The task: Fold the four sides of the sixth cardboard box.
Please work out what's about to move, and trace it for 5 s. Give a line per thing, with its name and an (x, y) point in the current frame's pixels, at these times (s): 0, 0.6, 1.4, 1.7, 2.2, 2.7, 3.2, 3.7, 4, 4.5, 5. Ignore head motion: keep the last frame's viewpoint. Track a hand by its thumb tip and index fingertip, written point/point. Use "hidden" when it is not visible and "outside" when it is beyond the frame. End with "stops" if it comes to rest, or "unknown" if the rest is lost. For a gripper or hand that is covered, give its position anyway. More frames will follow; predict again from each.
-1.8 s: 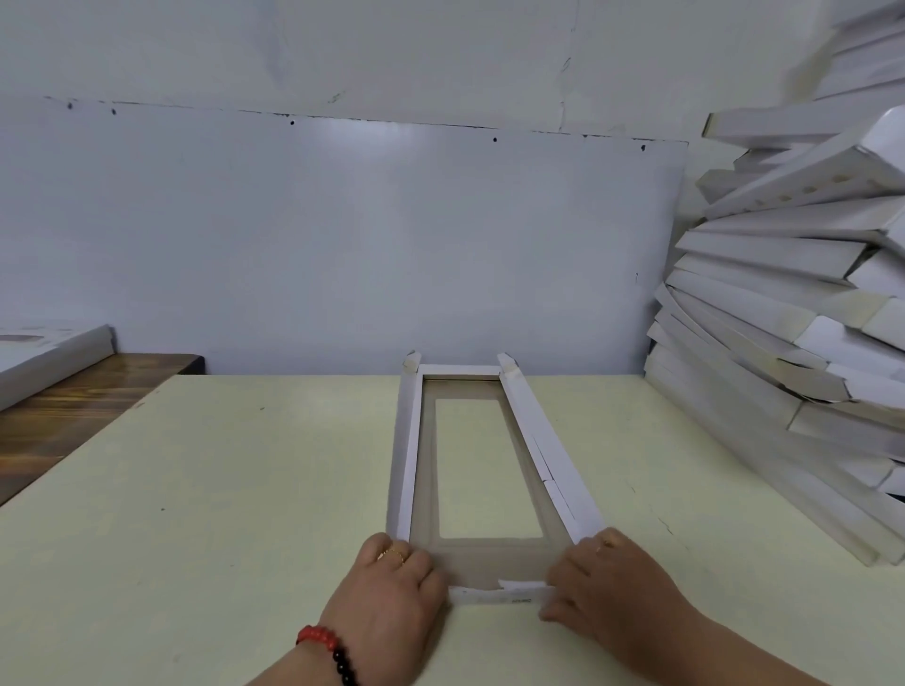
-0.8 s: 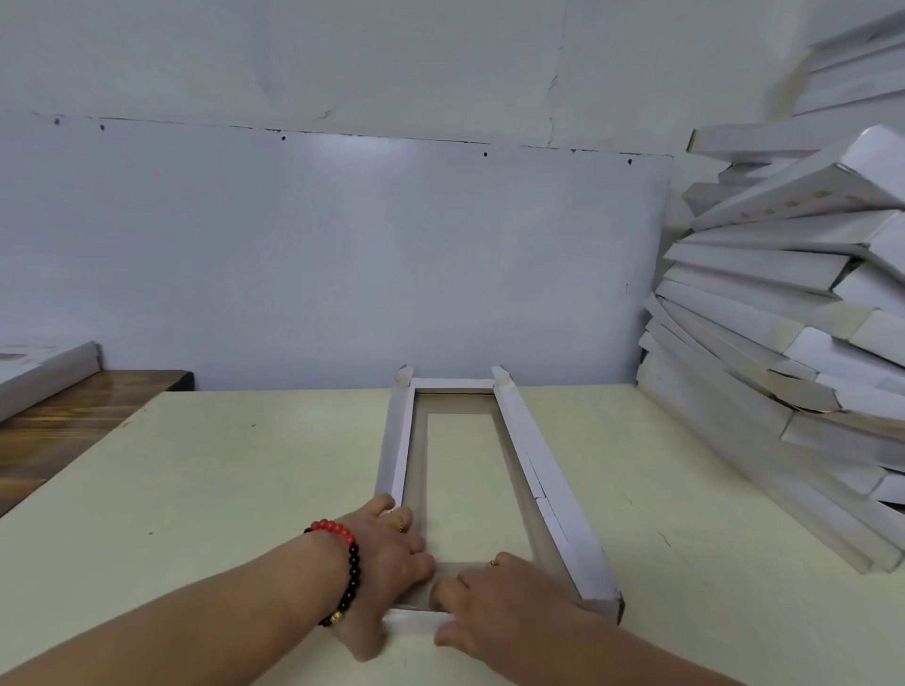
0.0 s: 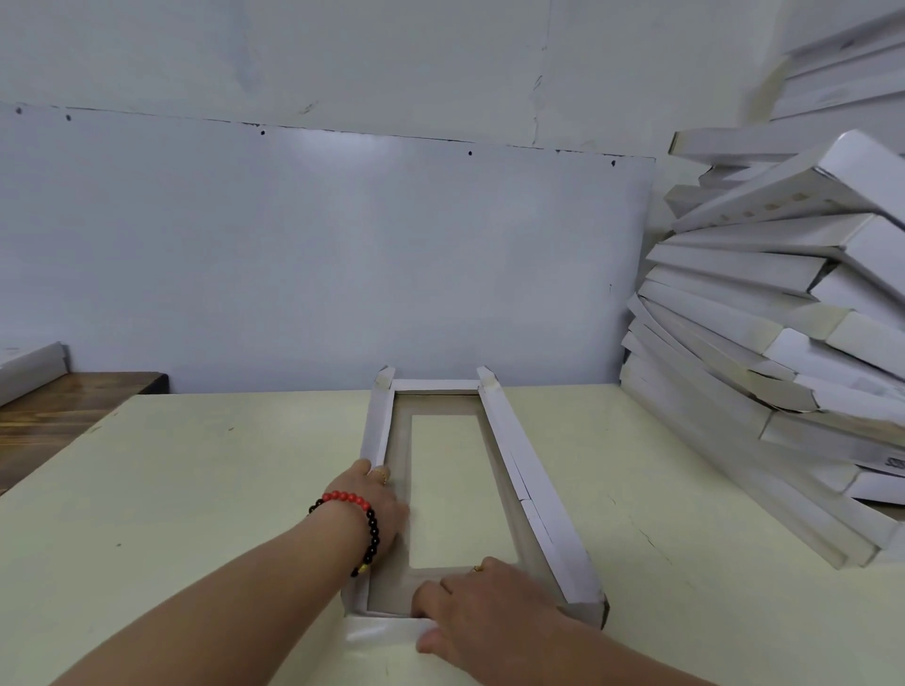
white cardboard box lid with window: (460, 489) (451, 490) (448, 493) (444, 487) (450, 491) (450, 491) (453, 489) (451, 492) (452, 493) (464, 489) (508, 494)
left hand: (361, 533)/(383, 507) (370, 610)/(362, 619) (405, 635)/(405, 606) (366, 605)/(377, 591) (467, 616)/(482, 586) (463, 619)/(477, 593) (462, 615)/(474, 595) (463, 614)/(475, 598) (460, 617)/(480, 596) (443, 610)/(456, 591) (388, 565)/(396, 568)
right hand: (413, 625)/(421, 593) (410, 618)/(420, 586) (422, 630)/(415, 601) (519, 603)/(524, 591) (527, 525)/(486, 525) (543, 514)/(498, 510) (541, 500)/(523, 496) (569, 582)/(550, 605) (577, 596)/(546, 616) (529, 557)/(521, 565) (524, 550)/(515, 547)

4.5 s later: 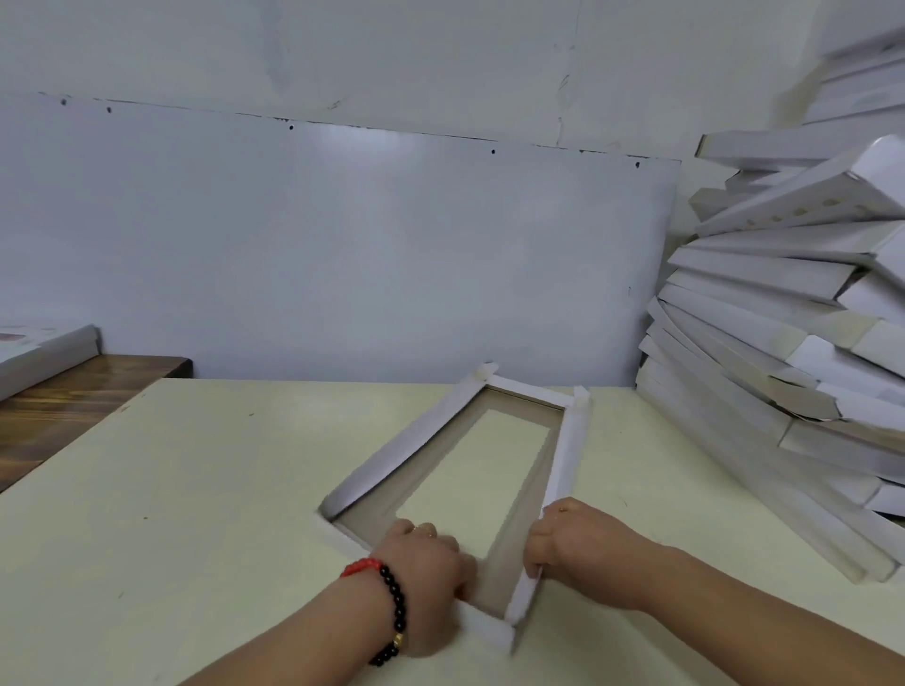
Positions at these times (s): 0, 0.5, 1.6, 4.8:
white cardboard box lid with window: (477, 482) (520, 490) (464, 476) (488, 477)
left hand: (453, 599)/(466, 581) (400, 552)/(407, 556) (431, 532)/(468, 531) (468, 616)/(441, 630)
right hand: (538, 553)/(530, 560) (534, 546)/(524, 542) (658, 541)/(600, 531) (626, 657)/(571, 640)

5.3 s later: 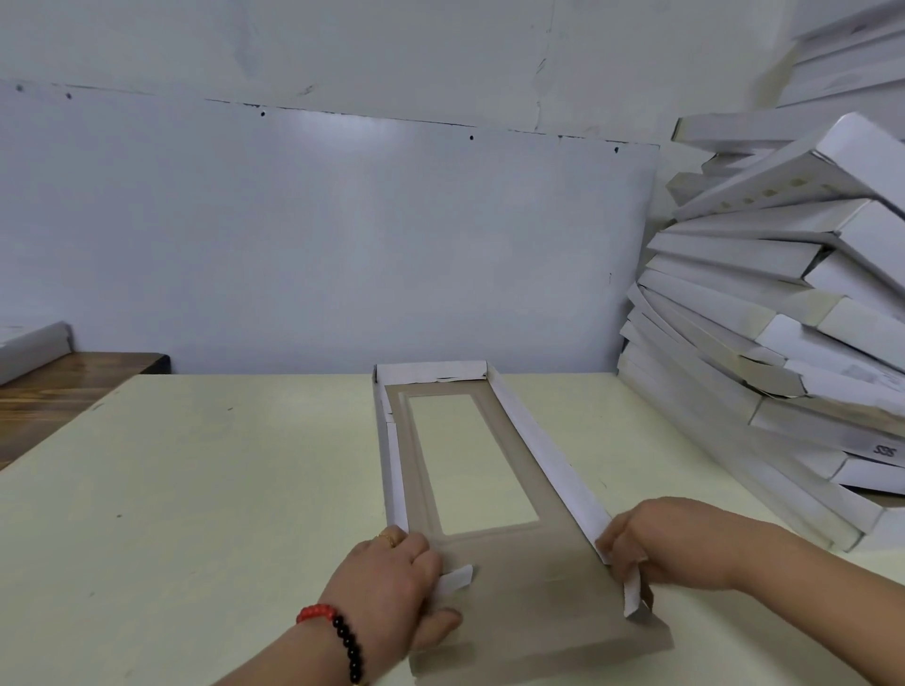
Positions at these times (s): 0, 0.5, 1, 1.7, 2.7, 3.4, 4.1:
left hand: (459, 614)/(430, 593) (466, 662)/(434, 568) (466, 642)/(433, 578) (433, 572)/(438, 578) (417, 546)/(426, 515) (440, 587)/(428, 606) (451, 568)/(452, 569)
right hand: (633, 569)/(610, 580) (612, 569)/(604, 567) (601, 547)/(596, 558) (620, 552)/(606, 561) (607, 540)/(605, 531) (583, 527)/(597, 548) (524, 645)/(533, 613)

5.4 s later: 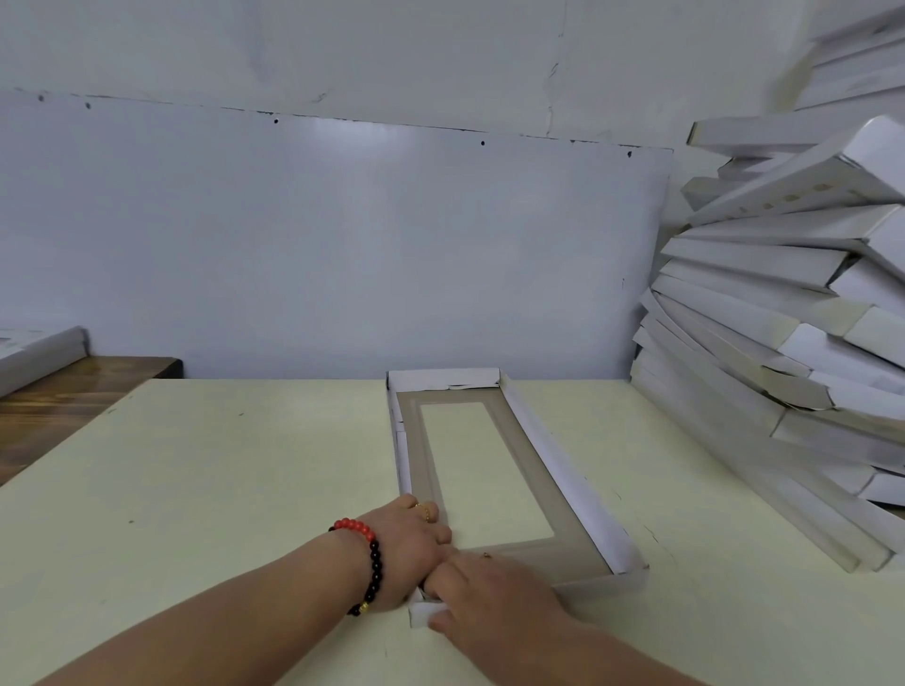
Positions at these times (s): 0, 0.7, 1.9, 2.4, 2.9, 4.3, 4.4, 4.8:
white cardboard box lid with window: (481, 474) (478, 474) (472, 479) (472, 478) (470, 479) (471, 479) (470, 478) (455, 471)
left hand: (418, 564)/(447, 554) (410, 570)/(427, 582) (386, 580)/(423, 588) (428, 618)/(419, 595) (424, 626)/(412, 616) (425, 642)/(380, 626) (438, 639)/(383, 636) (373, 581)/(388, 573)
right hand: (427, 609)/(439, 609) (426, 600)/(416, 561) (436, 608)/(428, 585) (425, 603)/(416, 583) (420, 607)/(417, 581) (429, 648)/(399, 621) (434, 612)/(401, 602) (477, 594)/(471, 575)

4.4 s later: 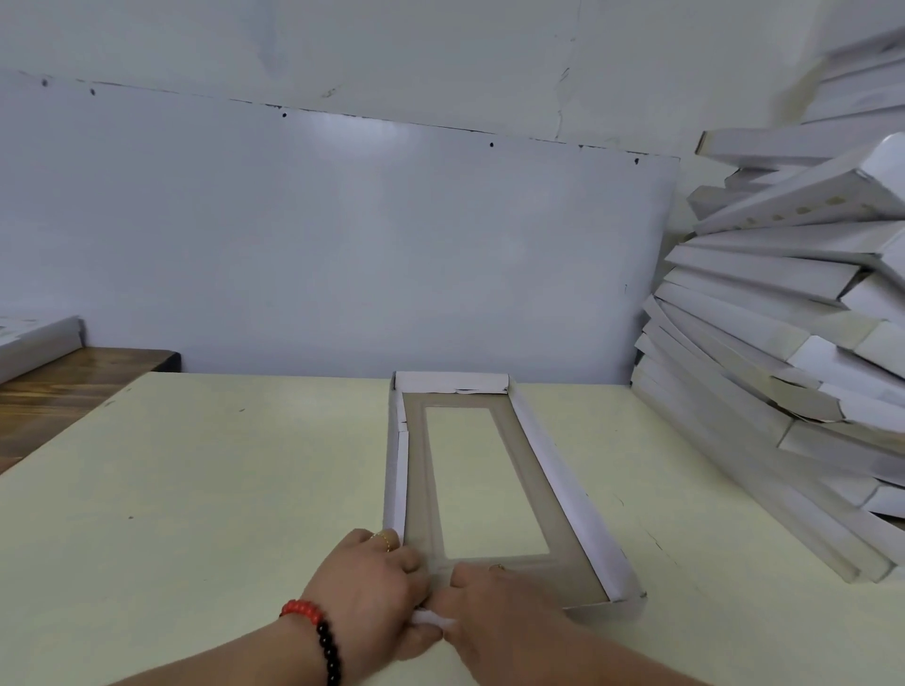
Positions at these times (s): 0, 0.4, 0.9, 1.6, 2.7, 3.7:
white cardboard box lid with window: (479, 481) (464, 473) (461, 465) (456, 472) (457, 470) (466, 474)
left hand: (445, 643)/(389, 638) (379, 582)/(394, 575) (457, 447)/(451, 451) (486, 580)/(495, 569) (464, 581)/(478, 571) (420, 637)/(406, 552)
right hand: (440, 614)/(407, 604) (484, 597)/(477, 578) (562, 512)/(586, 530) (580, 585)/(549, 586) (558, 671)/(537, 633) (554, 612)/(565, 580)

